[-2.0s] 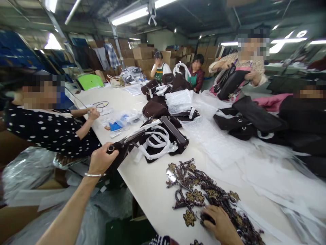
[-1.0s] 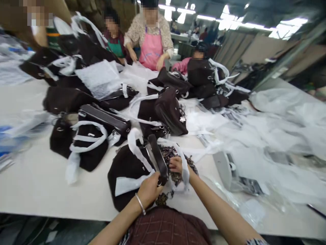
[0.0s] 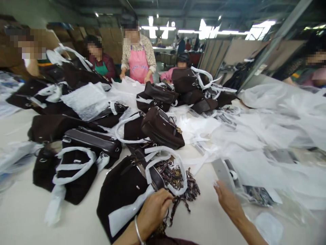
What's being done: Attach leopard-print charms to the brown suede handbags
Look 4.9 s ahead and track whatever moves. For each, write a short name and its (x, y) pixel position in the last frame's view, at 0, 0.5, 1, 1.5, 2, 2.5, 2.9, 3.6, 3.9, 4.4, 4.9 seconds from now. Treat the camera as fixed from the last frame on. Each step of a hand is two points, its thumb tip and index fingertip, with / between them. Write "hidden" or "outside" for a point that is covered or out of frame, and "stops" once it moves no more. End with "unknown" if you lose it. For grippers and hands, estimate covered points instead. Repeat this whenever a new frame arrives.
brown suede handbag with white-wrapped handles: (127, 194) (127, 198) (127, 194) (131, 194) (130, 193) (131, 189) (130, 186) (127, 191) stops
left hand: (171, 201)/(175, 200) (187, 207)/(192, 201) (180, 207)/(180, 209) (153, 191)/(151, 200) (172, 213)/(169, 220) (157, 192)/(156, 191) (150, 197)/(149, 197) (147, 196)/(147, 196) (146, 196)/(146, 195) (146, 191)/(147, 191) (146, 197)/(147, 195)
right hand: (215, 188)/(214, 183) (203, 214)/(197, 209) (203, 205)/(198, 202) (208, 183)/(211, 179) (174, 196)/(171, 194) (169, 189)/(172, 194) (158, 194)/(156, 197) (149, 195)/(146, 199) (149, 193)/(146, 191) (149, 191)/(146, 193) (151, 188)/(149, 191)

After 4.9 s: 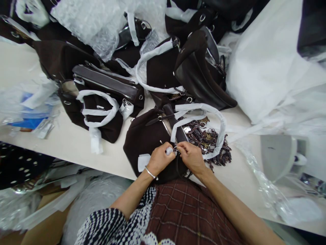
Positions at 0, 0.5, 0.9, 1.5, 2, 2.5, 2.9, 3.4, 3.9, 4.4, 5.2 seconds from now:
left hand: (172, 153)/(173, 151) (173, 149)/(172, 150) (172, 152)/(171, 149) (170, 155)/(170, 152) (169, 157)/(170, 154) (169, 162)/(170, 156) (171, 164)/(166, 162) (166, 161)/(169, 156) (168, 161)/(168, 160) (167, 162)/(167, 160) (169, 164)/(166, 159)
right hand: (179, 147)/(176, 148) (179, 145)/(176, 146) (178, 146)/(176, 147) (178, 149)/(176, 150) (173, 158)/(173, 163) (174, 160)/(174, 165) (166, 157)/(168, 159) (175, 150)/(179, 153) (178, 149)/(182, 152) (174, 154)/(176, 157) (173, 162)/(173, 167)

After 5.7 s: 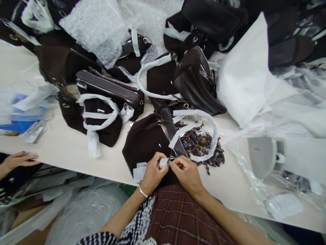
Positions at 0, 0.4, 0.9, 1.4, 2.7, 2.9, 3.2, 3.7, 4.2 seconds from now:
left hand: (167, 164)/(167, 161) (168, 162)/(165, 159) (167, 165)/(169, 163) (165, 165)/(169, 163) (172, 174)/(171, 167) (172, 166)/(170, 169) (171, 165)/(173, 165) (174, 170)/(172, 167) (173, 171)/(172, 170)
right hand: (173, 163)/(173, 169) (173, 163)/(174, 169) (174, 165)/(178, 172) (172, 165)/(173, 171) (175, 166)/(174, 166) (176, 167)/(176, 169) (178, 168)/(177, 169) (178, 169)/(178, 169) (175, 173)/(177, 174)

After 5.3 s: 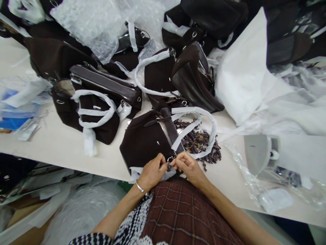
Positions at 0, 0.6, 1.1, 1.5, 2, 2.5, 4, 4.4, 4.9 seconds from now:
left hand: (166, 165)/(165, 165) (166, 171)/(167, 171) (166, 170)/(167, 170) (167, 170)/(168, 169) (167, 169)/(166, 169) (165, 168)/(165, 170) (166, 172)/(170, 164) (168, 168)/(170, 169) (166, 162)/(166, 167)
right hand: (176, 160)/(176, 163) (174, 172)/(172, 177) (175, 170)/(172, 175) (175, 169)/(174, 174) (174, 168)/(174, 173) (169, 170)/(169, 173) (172, 170)/(171, 172) (171, 164)/(168, 166) (176, 161)/(177, 165)

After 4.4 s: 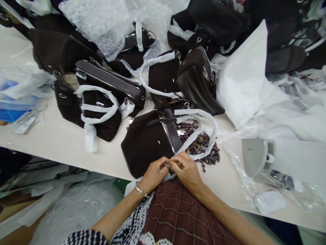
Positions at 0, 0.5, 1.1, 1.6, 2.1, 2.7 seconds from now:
left hand: (169, 167)/(171, 168) (167, 160)/(168, 165) (170, 165)/(169, 170) (170, 165)/(169, 169) (175, 164)/(178, 164) (171, 160)/(170, 165)
right hand: (173, 163)/(170, 165) (178, 160)/(178, 164) (177, 165)/(178, 164) (175, 163)/(177, 165) (178, 163)/(179, 165) (176, 160)/(175, 162)

